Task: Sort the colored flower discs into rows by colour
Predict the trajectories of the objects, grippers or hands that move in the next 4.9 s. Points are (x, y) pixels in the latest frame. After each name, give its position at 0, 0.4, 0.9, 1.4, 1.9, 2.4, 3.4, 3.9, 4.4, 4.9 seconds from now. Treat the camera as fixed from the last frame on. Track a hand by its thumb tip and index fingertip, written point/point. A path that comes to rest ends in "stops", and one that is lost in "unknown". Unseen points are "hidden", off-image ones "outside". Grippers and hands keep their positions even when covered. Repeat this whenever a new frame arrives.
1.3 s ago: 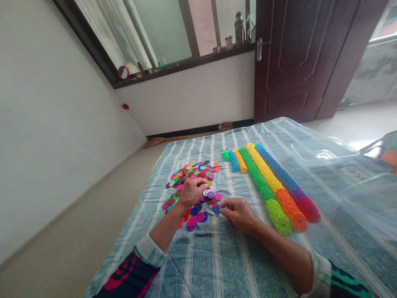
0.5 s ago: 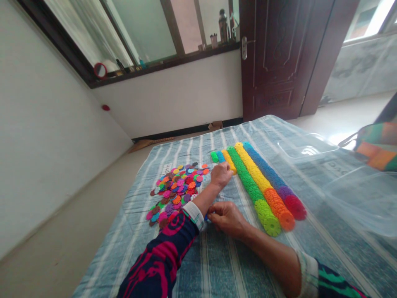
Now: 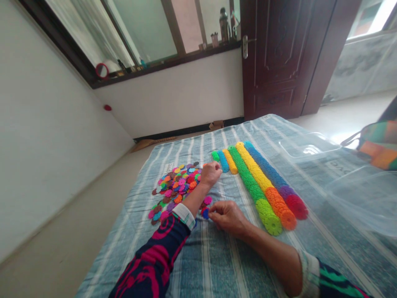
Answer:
light blue flower disc: (215, 169) (224, 171) (226, 170) (226, 170) (226, 170) hidden hidden hidden hidden hidden
left hand: (220, 171)/(221, 171) (222, 172)/(222, 170) (224, 171)/(224, 169) (225, 171)/(225, 168) (224, 172)/(224, 169) (182, 189)/(182, 192) (154, 203)/(156, 204) (157, 202)/(159, 204) stops
right hand: (210, 215)/(206, 220) (210, 215)/(207, 220) (210, 215)/(207, 220) (210, 215)/(207, 220) (211, 215)/(208, 221) (210, 219)/(210, 223) (176, 238)/(178, 230) (184, 229)/(192, 229) (188, 220)/(195, 217) (182, 220)/(184, 216)

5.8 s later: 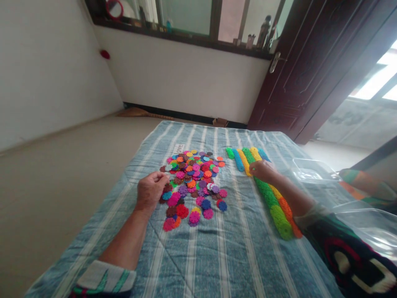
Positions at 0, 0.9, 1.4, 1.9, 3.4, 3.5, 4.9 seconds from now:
yellow flower disc: (197, 210) (197, 210) (197, 210) (197, 210) (249, 173) stops
right hand: (252, 171)/(250, 173) (250, 175)/(247, 169) (248, 177)/(245, 171) (206, 208)/(199, 204) (252, 172)/(251, 173) (252, 171)/(251, 172) (247, 177)/(242, 172)

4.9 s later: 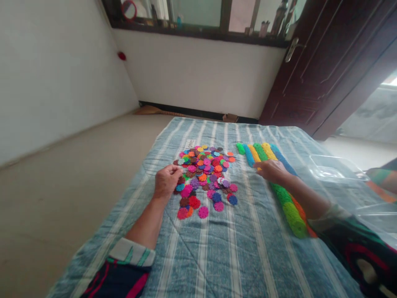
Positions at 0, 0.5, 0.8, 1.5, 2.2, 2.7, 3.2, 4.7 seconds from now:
yellow flower disc: hidden hidden hidden (186, 190) (182, 188) (254, 165) (261, 168) hidden
light blue flower disc: (180, 187) (180, 187) (180, 187) (190, 191) (191, 190) (191, 189) (191, 189) (190, 192)
right hand: (257, 172)/(252, 167) (199, 191)/(198, 189) (194, 196)/(194, 197) (193, 193)/(200, 195) (185, 184)/(182, 184) (255, 163)/(253, 164) (263, 167)/(260, 165) (192, 194)/(195, 193)

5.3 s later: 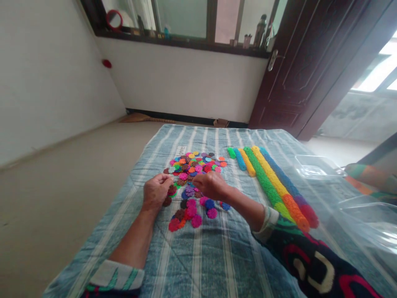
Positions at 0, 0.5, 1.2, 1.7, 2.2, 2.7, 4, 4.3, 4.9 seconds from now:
light blue flower disc: (192, 184) (242, 166) (243, 168) (242, 167) (243, 167) (242, 168) hidden hidden hidden
right hand: (197, 181)/(199, 186) (244, 164)/(245, 168) (244, 169)/(240, 166) (244, 169)/(240, 166) (245, 170)/(240, 164) (244, 170)/(239, 165) (215, 180)/(212, 177) (193, 186)/(192, 183) (195, 186)/(197, 184)

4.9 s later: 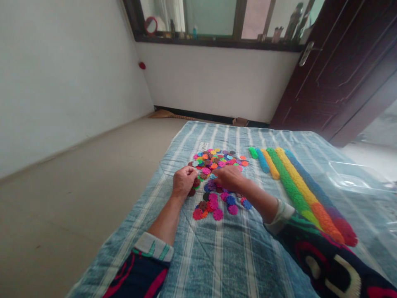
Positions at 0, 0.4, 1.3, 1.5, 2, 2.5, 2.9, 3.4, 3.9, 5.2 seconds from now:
light blue flower disc: (213, 176) (214, 177) (227, 175) (229, 177) (256, 167) (266, 169) (263, 169) hidden hidden hidden
right hand: (217, 179)/(218, 177) (220, 178)/(220, 178) (227, 175)/(229, 179) (231, 175)/(236, 181) (259, 165)/(258, 169) (268, 165)/(267, 167) (266, 172)/(260, 167) (260, 172)/(255, 168) (223, 181)/(216, 176) (240, 171)/(239, 171)

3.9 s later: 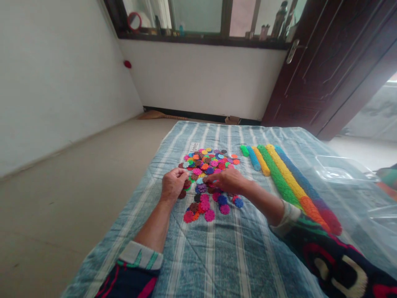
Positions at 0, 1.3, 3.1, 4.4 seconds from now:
light blue flower disc: hidden (229, 169) (257, 167) (257, 168)
right hand: (215, 182)/(207, 177) (231, 170)/(230, 170) (256, 171)/(251, 166) (212, 179)/(214, 176)

